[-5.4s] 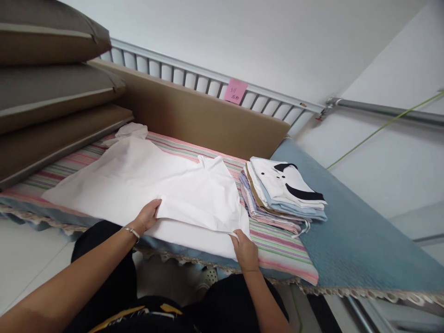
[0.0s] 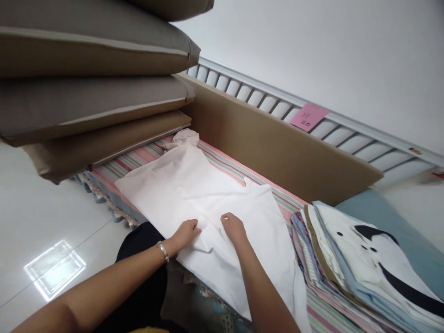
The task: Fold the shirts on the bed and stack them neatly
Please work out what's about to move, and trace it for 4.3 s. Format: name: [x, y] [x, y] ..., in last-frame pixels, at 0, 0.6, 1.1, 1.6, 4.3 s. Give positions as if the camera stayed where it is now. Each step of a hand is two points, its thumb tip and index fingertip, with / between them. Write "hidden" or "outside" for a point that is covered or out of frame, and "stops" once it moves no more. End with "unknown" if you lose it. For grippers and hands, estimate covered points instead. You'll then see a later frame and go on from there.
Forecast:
left hand: [200, 230]/[195, 232] [215, 213]/[218, 224] [226, 215]/[215, 220] unknown
right hand: [225, 221]/[222, 220] [276, 290]/[271, 289] outside/[271, 329] outside/[273, 329] unknown

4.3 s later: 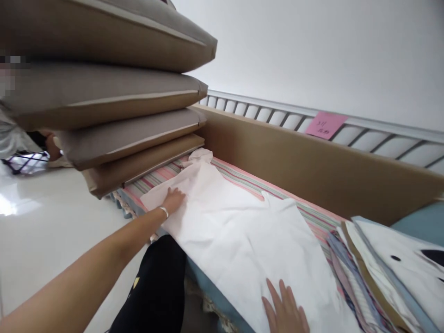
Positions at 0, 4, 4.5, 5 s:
large white shirt: [232, 242] [215, 217] [217, 222] [218, 228]
left hand: [181, 200]/[187, 199] [217, 229]/[225, 220] [220, 220]/[224, 212] [231, 221]/[234, 210]

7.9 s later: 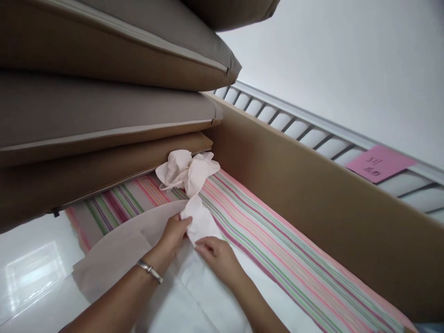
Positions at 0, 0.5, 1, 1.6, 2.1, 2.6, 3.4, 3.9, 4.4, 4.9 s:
large white shirt: [208, 296] [199, 281] [196, 278] [190, 276] [188, 279] [184, 281] [174, 302] [161, 299] [167, 301] [170, 293]
left hand: [196, 216]/[197, 215] [190, 236]/[192, 239] [197, 247]/[203, 245] [202, 238]/[207, 221] [208, 248]/[209, 230] [157, 213]/[159, 208] [140, 224]/[143, 219] [156, 220]/[153, 224] [157, 213]/[159, 216] [156, 210]/[159, 214]
right hand: [204, 242]/[200, 238] [203, 205]/[203, 205] [203, 197]/[206, 196] [196, 187]/[197, 188] unknown

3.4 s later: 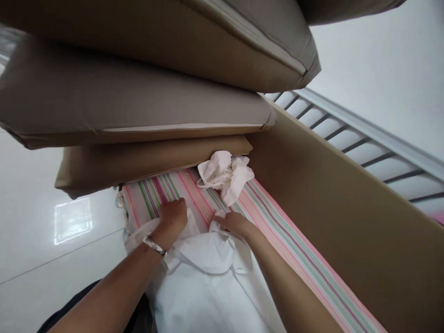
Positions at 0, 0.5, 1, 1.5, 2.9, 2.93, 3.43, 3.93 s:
large white shirt: [208, 301] [205, 298] [209, 301] [208, 292] [221, 286] [221, 285] [223, 288] [237, 328]
left hand: [181, 215]/[182, 210] [202, 218]/[199, 221] [202, 211]/[202, 213] [199, 206]/[200, 211] [197, 201]/[200, 198] [196, 197]/[199, 192] [216, 223]/[221, 215] [229, 225]/[226, 208]
right hand: [216, 218]/[224, 227] [225, 207]/[223, 208] [225, 207]/[220, 205] [201, 204]/[199, 206] [260, 203]/[257, 200] [259, 202]/[256, 199] [248, 198]/[246, 195] [325, 280]/[317, 275]

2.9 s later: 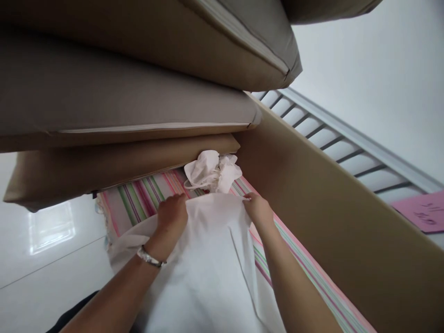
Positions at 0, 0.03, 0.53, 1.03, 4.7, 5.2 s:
large white shirt: [208, 291] [208, 291] [210, 293] [224, 332] [210, 318] [215, 313]
left hand: [183, 205]/[186, 201] [182, 201]/[185, 195] [203, 226]/[208, 217] [216, 227]/[214, 209] [210, 203]/[204, 202] [214, 203]/[212, 196]
right hand: [246, 203]/[244, 199] [246, 201]/[243, 198] [234, 198]/[233, 195] [305, 276]/[298, 270] unknown

